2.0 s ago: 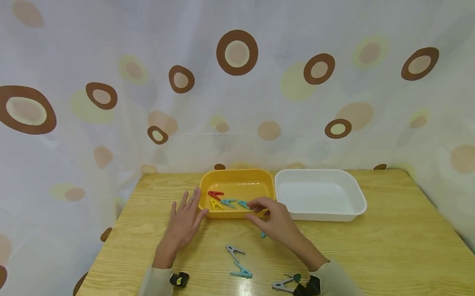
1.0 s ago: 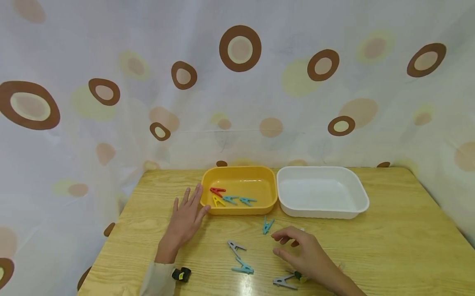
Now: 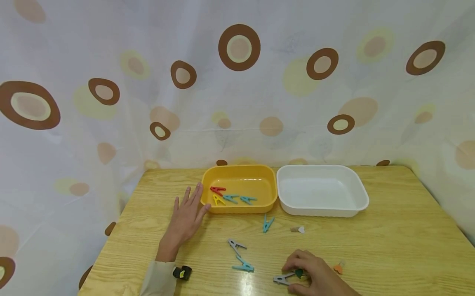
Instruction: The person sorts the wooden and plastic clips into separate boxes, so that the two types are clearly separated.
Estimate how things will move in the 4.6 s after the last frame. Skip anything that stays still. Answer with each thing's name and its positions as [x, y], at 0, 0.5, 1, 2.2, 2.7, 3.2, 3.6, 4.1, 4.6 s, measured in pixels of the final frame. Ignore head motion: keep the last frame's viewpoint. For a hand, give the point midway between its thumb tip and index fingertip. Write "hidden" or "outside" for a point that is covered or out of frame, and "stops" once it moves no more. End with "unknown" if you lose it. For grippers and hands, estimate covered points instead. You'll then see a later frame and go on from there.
gray plastic clip: [283, 280] [282, 279] [278, 272] [264, 235] [256, 213] [247, 199] [241, 193] [237, 186] [234, 185]
right hand: [288, 274] [286, 275] [283, 268] [272, 233] [262, 213] [253, 198] [248, 191] [243, 184] [241, 183]

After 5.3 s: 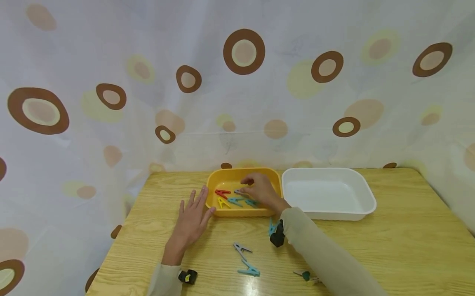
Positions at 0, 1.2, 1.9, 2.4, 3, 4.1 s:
right hand: [245, 185] [254, 196] [260, 224] [259, 245] [258, 263] [258, 266]

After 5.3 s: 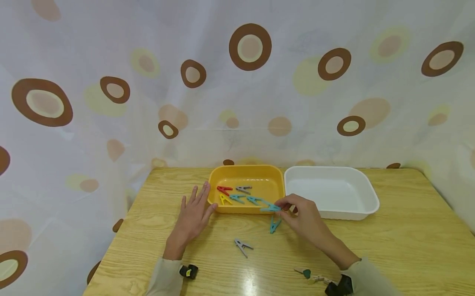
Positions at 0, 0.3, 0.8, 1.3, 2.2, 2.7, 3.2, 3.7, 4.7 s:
light blue plastic clip: [272, 207] [272, 198] [271, 192] [270, 191] [268, 201] stops
right hand: [280, 208] [280, 198] [278, 192] [277, 192] [278, 195] [275, 206] [270, 216] [261, 226] [250, 248]

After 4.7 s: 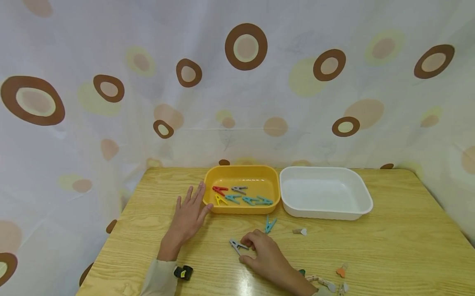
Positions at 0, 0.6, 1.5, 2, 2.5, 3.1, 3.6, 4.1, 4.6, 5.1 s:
gray plastic clip: [237, 245] [236, 246] [246, 225] [246, 205] [237, 190] [230, 180] [227, 177] [224, 177] [226, 182] [226, 182]
right hand: [245, 248] [246, 247] [256, 228] [255, 208] [247, 191] [240, 180] [237, 177] stops

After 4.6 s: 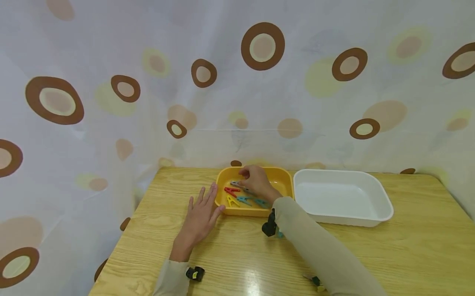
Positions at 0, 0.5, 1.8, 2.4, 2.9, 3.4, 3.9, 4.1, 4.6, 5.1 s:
turquoise plastic clip: [280, 233] [280, 233] [280, 233] [280, 233] [280, 233] [283, 229] [282, 233] [282, 234] [282, 227] [281, 211]
right hand: [244, 177] [247, 179] [283, 201] [290, 218] [289, 224] [285, 227] [283, 231] [283, 231] [285, 225] [284, 209]

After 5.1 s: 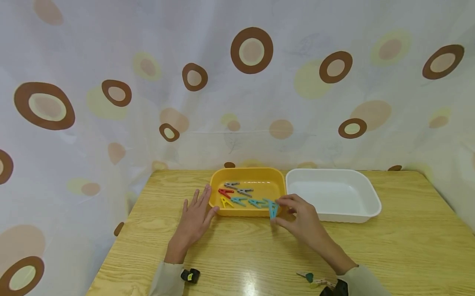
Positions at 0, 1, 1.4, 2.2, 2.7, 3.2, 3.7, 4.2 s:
turquoise plastic clip: [273, 210] [263, 189] [254, 182] [257, 185] [260, 191] stops
right hand: [277, 208] [267, 187] [258, 182] [259, 185] [262, 182] [274, 187] [295, 195] [328, 196]

